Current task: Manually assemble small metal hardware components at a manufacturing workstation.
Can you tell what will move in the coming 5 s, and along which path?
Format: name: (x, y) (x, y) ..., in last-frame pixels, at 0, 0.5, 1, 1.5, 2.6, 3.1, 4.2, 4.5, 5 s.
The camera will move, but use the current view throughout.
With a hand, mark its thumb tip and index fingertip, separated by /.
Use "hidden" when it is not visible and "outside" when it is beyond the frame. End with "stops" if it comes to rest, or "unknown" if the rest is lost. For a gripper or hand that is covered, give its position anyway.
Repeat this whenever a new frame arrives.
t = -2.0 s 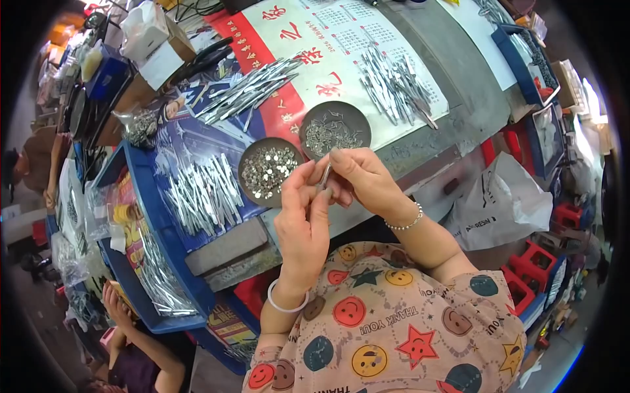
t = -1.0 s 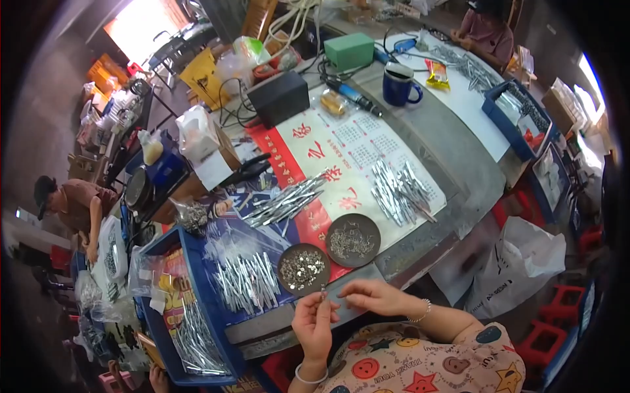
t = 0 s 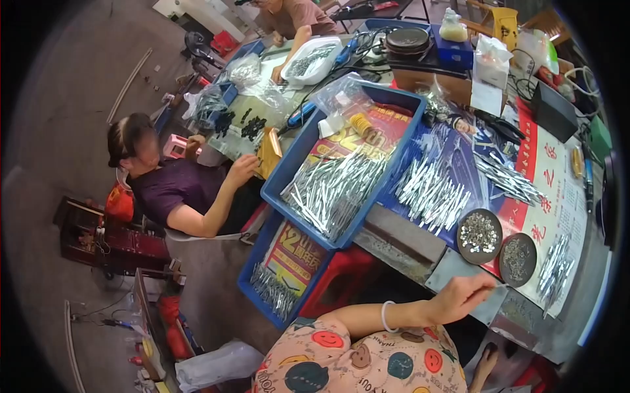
slim metal strip: (495, 287) (455, 252) (445, 246) (444, 251) (472, 265) (471, 281) (475, 288) (468, 271) (487, 277)
left hand: (484, 293)/(491, 284) (453, 259)/(456, 250) (442, 253)/(444, 247) (442, 255)/(445, 247) (467, 275)/(470, 269) (463, 281)/(470, 271) (468, 299)/(474, 288) (460, 279)/(466, 270) (480, 290)/(483, 282)
right hand: (486, 347)/(489, 343) (469, 334)/(473, 324) (475, 268)/(475, 253) (462, 260)/(462, 257) (468, 287)/(473, 287) (476, 297)/(479, 293) (476, 294)/(479, 290) (474, 280)/(477, 275) (485, 289)/(489, 281)

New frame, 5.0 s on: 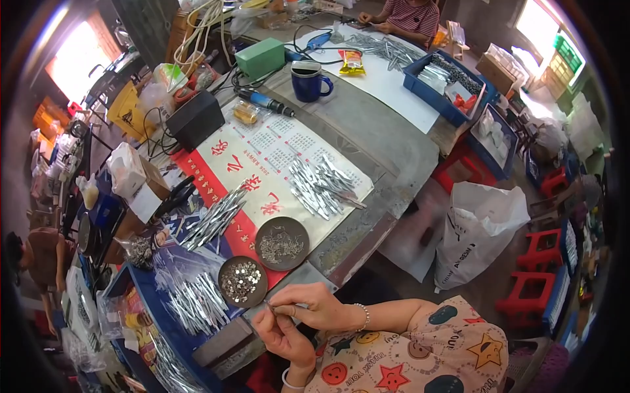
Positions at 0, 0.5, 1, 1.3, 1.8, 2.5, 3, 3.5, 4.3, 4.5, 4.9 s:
slim metal strip: (270, 308) (293, 302) (280, 300) (290, 300) (287, 295) (278, 303) (271, 307) (273, 301) (276, 292) (278, 294) (289, 300)
left hand: (281, 316)/(274, 312) (294, 311)/(286, 305) (285, 310)/(275, 298) (292, 309)/(288, 295) (288, 307)/(282, 296) (283, 313)/(273, 301) (283, 318)/(273, 309) (276, 312)/(261, 299) (281, 298)/(274, 284) (284, 300)/(278, 290) (294, 309)/(288, 297)
right hand: (281, 312)/(274, 306) (292, 299)/(294, 299) (287, 301)/(285, 299) (295, 301)/(297, 298) (292, 297)/(289, 295) (284, 305)/(275, 300) (279, 309)/(270, 304) (280, 311)/(275, 313) (285, 294)/(277, 289) (288, 296)/(281, 288) (297, 303)/(292, 299)

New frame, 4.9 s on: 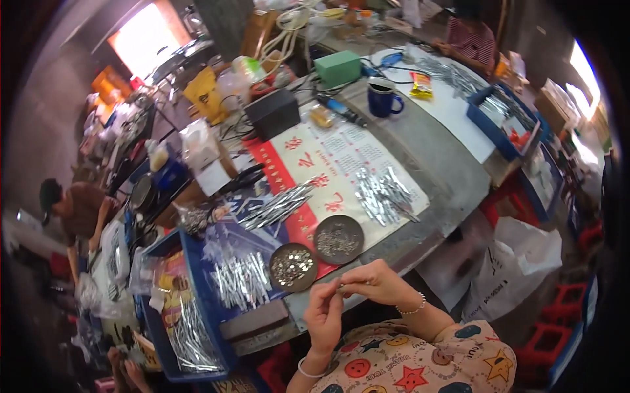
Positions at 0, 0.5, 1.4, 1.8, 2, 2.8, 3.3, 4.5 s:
slim metal strip: (339, 286) (328, 285) (326, 306) hidden hidden hidden hidden hidden
left hand: (340, 296)/(338, 283) (331, 294)/(328, 282) (331, 309)/(321, 297) (333, 286)/(328, 275) (334, 280)/(332, 269) (333, 296)/(327, 282) (394, 289)/(388, 279) (435, 280)/(438, 271)
right hand: (346, 290)/(342, 285) (337, 290)/(331, 283) (337, 309)/(335, 305) (337, 279)/(338, 281) (335, 271)/(336, 274) (331, 286)/(328, 282) (359, 305)/(357, 300) (365, 266)/(369, 266)

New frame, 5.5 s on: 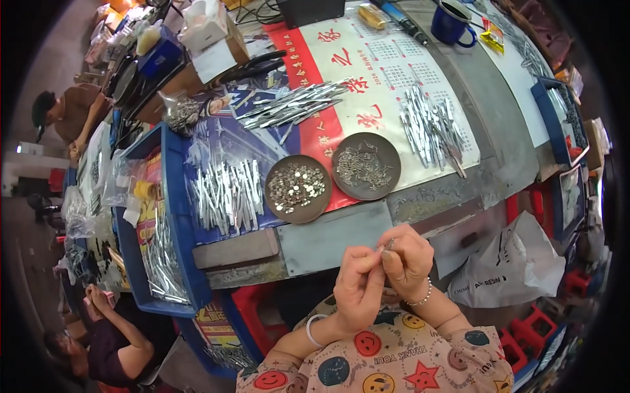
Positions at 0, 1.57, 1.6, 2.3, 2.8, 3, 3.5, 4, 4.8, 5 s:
slim metal strip: (384, 251) (351, 249) (352, 249) (350, 246) (368, 265) (371, 268) (309, 242) hidden hidden hidden
small metal disc: hidden hidden hidden (352, 252) (365, 270) (368, 272) hidden hidden hidden hidden
left hand: (380, 269)/(381, 257) (349, 274)/(344, 256) (350, 274)/(345, 257) (352, 265)/(344, 251) (356, 273)/(365, 267) (360, 275)/(370, 270) (302, 246)/(304, 237) (227, 203)/(219, 195) (304, 125)/(303, 121) (308, 119)/(305, 116)
right hand: (378, 249)/(389, 252) (344, 255)/(352, 257) (345, 254)/(352, 256) (348, 251)/(361, 253) (380, 241)/(381, 263) (375, 250)/(377, 264) (379, 243)/(371, 249) (361, 251)/(367, 249) (360, 262)/(369, 258) (361, 263)/(368, 259)

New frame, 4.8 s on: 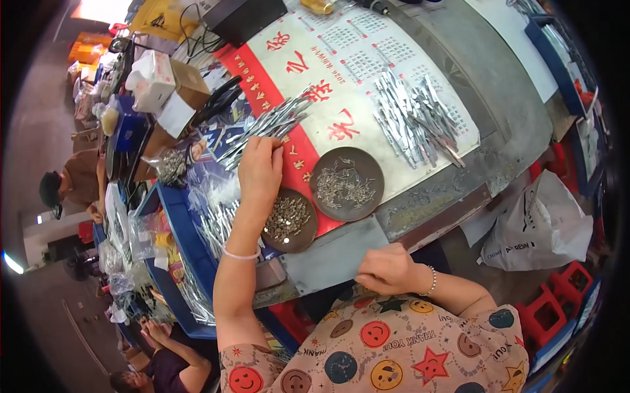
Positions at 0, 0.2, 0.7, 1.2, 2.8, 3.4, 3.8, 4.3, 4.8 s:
slim metal strip: hidden hidden (291, 139) (343, 274) (332, 282) (340, 278) (343, 277) (321, 272) (331, 274)
left hand: (279, 150)/(277, 147) (282, 142)/(278, 140) (278, 150)/(271, 149) (331, 282)/(324, 280) (336, 290)/(331, 282) (342, 285)/(341, 278) (346, 287)/(344, 278) (316, 281)/(322, 279) (321, 277)/(335, 275)
right hand: (358, 278)/(366, 273) (360, 278)/(367, 273) (357, 274)/(365, 270) (352, 277)/(349, 260) (354, 191)/(353, 184) (362, 175)/(362, 173) (364, 176)/(371, 175) (343, 251)/(346, 252) (338, 278)/(345, 274)

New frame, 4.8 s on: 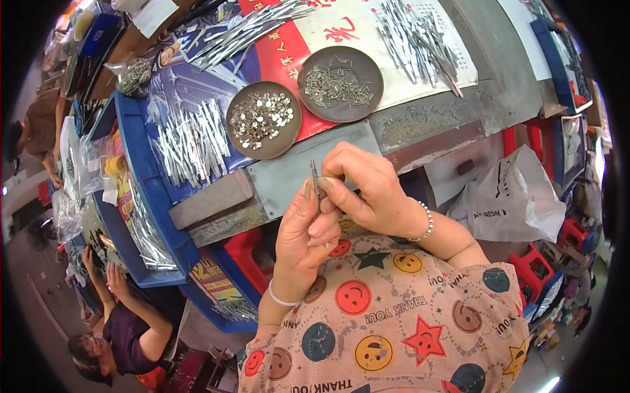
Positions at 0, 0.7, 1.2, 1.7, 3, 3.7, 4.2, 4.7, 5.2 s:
slim metal strip: (316, 181) (334, 188) (314, 192) (331, 196) (266, 201) (276, 192) (295, 190) (302, 191) (281, 185)
small metal disc: hidden hidden hidden hidden hidden hidden (296, 205) (305, 199) (285, 190)
left hand: (301, 187)/(319, 185) (327, 190)/(331, 201) (306, 204)/(313, 208) (315, 211)/(322, 215) (264, 217)/(271, 202) (278, 206)/(278, 196) (296, 206)/(294, 190) (308, 210)/(301, 193) (289, 203)/(278, 190)
right hand: (327, 183)/(336, 178) (341, 186)/(346, 184) (314, 196)/(326, 189) (328, 203)/(339, 196) (292, 155)/(276, 137) (303, 204)/(302, 197) (306, 205)/(308, 199) (305, 198)/(313, 187) (287, 192)/(294, 187)

